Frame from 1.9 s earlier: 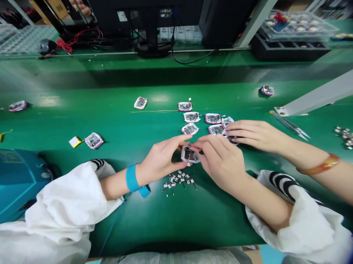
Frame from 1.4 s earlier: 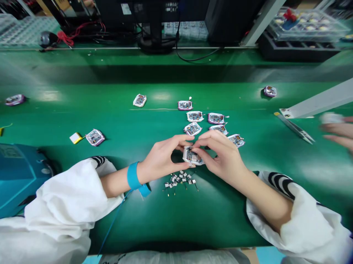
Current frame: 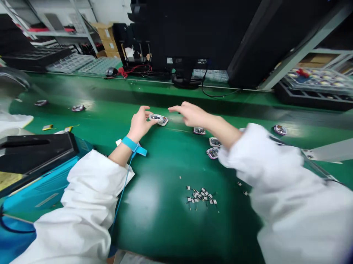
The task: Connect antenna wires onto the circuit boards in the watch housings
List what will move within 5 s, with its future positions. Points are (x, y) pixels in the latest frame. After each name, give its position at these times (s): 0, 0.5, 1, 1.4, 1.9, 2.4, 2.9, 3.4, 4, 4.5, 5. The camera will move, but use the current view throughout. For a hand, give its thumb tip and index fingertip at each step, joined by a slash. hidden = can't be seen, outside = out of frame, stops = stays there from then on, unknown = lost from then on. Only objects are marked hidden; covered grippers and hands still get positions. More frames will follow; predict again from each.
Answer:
white watch housing: (156, 117) (147, 119) (147, 119) (147, 119) (147, 119) (147, 119) (147, 119) (147, 119) hidden hidden hidden
white watch housing: (163, 121) (184, 126) (215, 156) (201, 168) (202, 171) (199, 169) (198, 167) stops
left hand: (160, 123)/(153, 111) (184, 151)/(190, 152) unknown
right hand: (184, 120)/(170, 112) (188, 136)/(188, 127) (224, 165)/(223, 156) (208, 176)/(207, 162) (217, 167)/(213, 160) (214, 176)/(210, 166) (214, 176)/(211, 167) (214, 177)/(212, 168) stops

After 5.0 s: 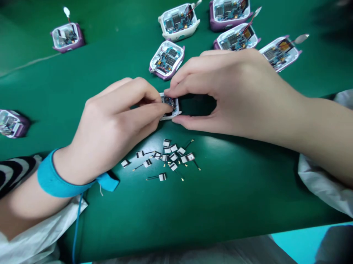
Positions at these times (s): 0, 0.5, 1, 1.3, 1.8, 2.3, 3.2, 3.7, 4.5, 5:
thin black pressing tool: hidden hidden hidden hidden (218, 70) (196, 90) (182, 113) (184, 112) hidden (201, 87)
left hand: (164, 113)/(168, 111) (163, 112)/(169, 112) (162, 113)/(168, 112) (162, 113)/(169, 111) (162, 117)/(169, 112) (160, 114)/(163, 116) (155, 112)/(165, 119) unknown
right hand: (172, 120)/(171, 105) (174, 122)/(172, 103) (176, 121)/(173, 102) (176, 121)/(174, 103) (202, 77)/(183, 76) (179, 101)/(178, 93) (178, 112)/(177, 113) (174, 111)/(186, 120) unknown

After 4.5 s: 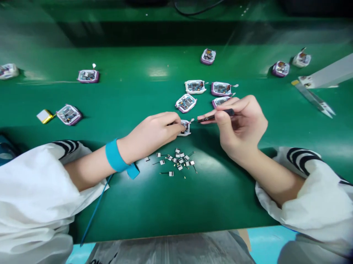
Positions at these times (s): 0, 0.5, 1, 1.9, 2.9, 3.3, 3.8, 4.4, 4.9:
white watch housing: (184, 128) (185, 128) (186, 129) (187, 129) (185, 128) (183, 127) (173, 130) stops
purple watch housing: (88, 76) (88, 76) (88, 76) (88, 76) (88, 76) (88, 76) (88, 76) (46, 75) (142, 105)
thin black pressing tool: (216, 116) (208, 123) (208, 124) (207, 124) (194, 130) (193, 125) hidden hidden hidden
left hand: (179, 130)/(182, 131) (180, 130)/(182, 132) (182, 130)/(182, 133) (183, 131)/(183, 131) (182, 129)/(178, 131) (181, 131)/(179, 132) (177, 134)/(178, 135) (144, 137)/(150, 137) (208, 150)/(209, 155)
right hand: (214, 114)/(216, 114) (206, 122)/(208, 123) (205, 123)/(209, 124) (203, 123)/(209, 128) (188, 126)/(192, 133) (189, 127)/(194, 132) (76, 61)/(77, 54) (61, 74)/(63, 66) (156, 102)/(156, 104)

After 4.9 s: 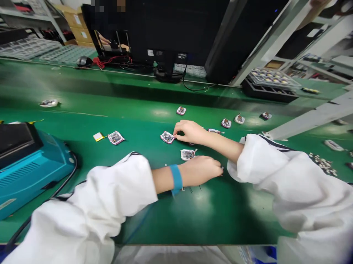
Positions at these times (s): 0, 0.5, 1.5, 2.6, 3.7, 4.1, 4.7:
purple watch housing: (167, 137) (176, 143) (187, 143) (188, 144) (188, 129) (193, 126) (196, 126)
left hand: (211, 172)/(212, 177) (188, 171)/(191, 175) (184, 156)/(185, 156) (179, 140)/(192, 138) (187, 139)/(193, 119) (193, 138)/(198, 113) (194, 139)/(197, 116)
right hand: (176, 136)/(175, 137) (184, 143)/(182, 144) (192, 161)/(191, 151) (195, 150)/(191, 144) (191, 131)/(191, 133) (195, 127)/(197, 130) (199, 124)/(195, 125)

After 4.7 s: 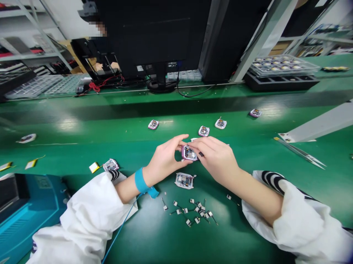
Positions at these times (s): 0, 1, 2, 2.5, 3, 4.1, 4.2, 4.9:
purple watch housing: (189, 153) (189, 154) (121, 125) (112, 127) (97, 131) stops
purple watch housing: (153, 124) (153, 124) (139, 127) (129, 129) (119, 131) (158, 134) (159, 138) (147, 124)
left hand: (191, 162)/(190, 137) (196, 165)/(189, 138) (122, 119)/(120, 117) (134, 122)/(134, 117) (154, 139)/(157, 116) (166, 153)/(165, 121) (166, 154)/(165, 123) (168, 147)/(159, 118)
right hand: (194, 147)/(190, 146) (192, 148)/(194, 151) (144, 124)/(149, 120) (139, 133)/(141, 126) unknown

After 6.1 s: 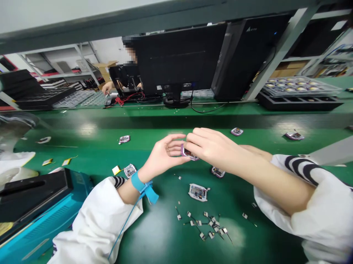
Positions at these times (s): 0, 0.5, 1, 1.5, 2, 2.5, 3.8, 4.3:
purple watch housing: hidden (179, 145) (182, 146) (182, 146) (189, 142) (201, 156) (203, 156) (204, 165)
left hand: (192, 161)/(186, 138) (163, 134)/(161, 132) (181, 145)/(179, 142) (186, 145)/(186, 141) (192, 149)/(189, 128) (201, 164)/(204, 136) (207, 166)/(202, 142) (209, 175)/(203, 153)
right hand: (188, 145)/(190, 150) (181, 143)/(180, 138) (184, 145)/(184, 140) (183, 148)/(183, 143) (191, 143)/(192, 143) (204, 151)/(207, 154) (206, 154)/(210, 157) (203, 160)/(206, 162)

